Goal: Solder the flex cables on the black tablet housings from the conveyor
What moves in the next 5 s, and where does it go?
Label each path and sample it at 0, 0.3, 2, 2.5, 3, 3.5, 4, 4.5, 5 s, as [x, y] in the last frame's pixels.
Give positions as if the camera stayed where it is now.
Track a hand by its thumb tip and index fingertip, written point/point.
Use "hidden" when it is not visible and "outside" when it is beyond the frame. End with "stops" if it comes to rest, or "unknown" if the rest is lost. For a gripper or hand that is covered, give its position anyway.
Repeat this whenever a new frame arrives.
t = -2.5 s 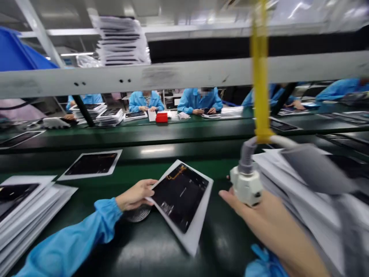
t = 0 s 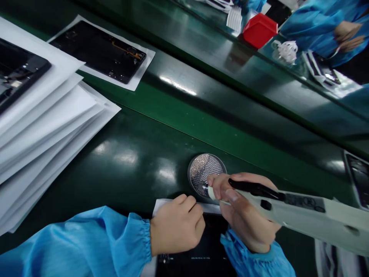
white corded electric screwdriver: hidden [283, 207] hidden hidden hidden outside outside outside outside

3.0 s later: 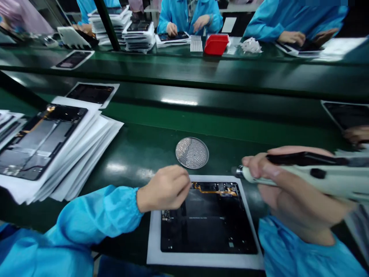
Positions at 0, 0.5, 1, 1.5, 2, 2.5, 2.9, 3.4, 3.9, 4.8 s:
white corded electric screwdriver: [317, 178] [267, 182] [257, 181] [251, 180] [254, 179] [258, 180] [261, 180] [260, 178] [249, 177] [242, 179]
left hand: [188, 180]/[187, 182] [195, 186]/[193, 188] [197, 188]/[193, 191] [195, 190]/[195, 189] [196, 186]/[195, 189] [197, 190]/[196, 193] [196, 191]/[194, 192] [193, 193]/[197, 185] [194, 196]/[197, 190] [196, 200]/[198, 190]
right hand: [255, 167]/[267, 157] [214, 177]/[215, 166] [211, 180]/[212, 169] [209, 177]/[210, 166] [211, 178]/[212, 165] [212, 177]/[214, 165] [213, 177]/[216, 166] [212, 177]/[214, 165] [209, 177]/[210, 165] [205, 180]/[205, 168]

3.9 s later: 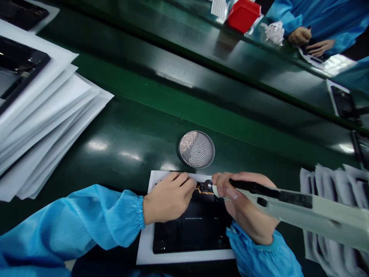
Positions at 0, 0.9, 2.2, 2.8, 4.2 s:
white corded electric screwdriver: [297, 209] [279, 205] [276, 163] [259, 155] [259, 156]
left hand: [192, 196]/[193, 187] [193, 199]/[195, 187] [200, 209]/[198, 186] [200, 214]/[199, 185] [200, 215]/[199, 188]
right hand: [227, 189]/[236, 178] [218, 188]/[224, 177] [218, 151]/[227, 140] [210, 151]/[216, 141] [212, 152]/[219, 141]

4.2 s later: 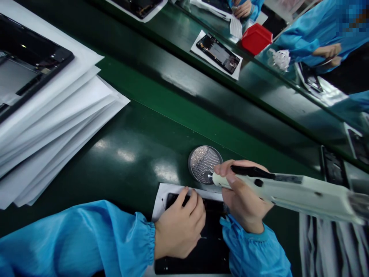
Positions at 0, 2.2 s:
left hand: [206, 235]/[206, 205] [190, 221]/[198, 198]

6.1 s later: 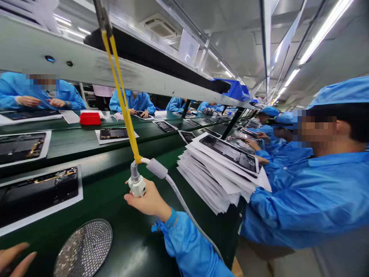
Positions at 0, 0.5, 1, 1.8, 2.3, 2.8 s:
white corded electric screwdriver: [136, 185] [136, 191] [137, 192] [140, 195] stops
right hand: [126, 198]/[128, 189] [122, 203]/[124, 193] [121, 207]/[125, 195] [123, 210]/[129, 193] [122, 211]/[129, 193] [125, 212]/[129, 195]

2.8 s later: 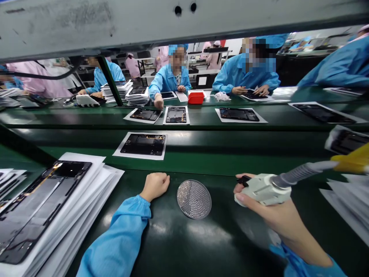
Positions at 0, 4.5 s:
white corded electric screwdriver: [264, 190] [252, 187]
right hand: [235, 194]/[239, 180] [222, 185]/[220, 179]

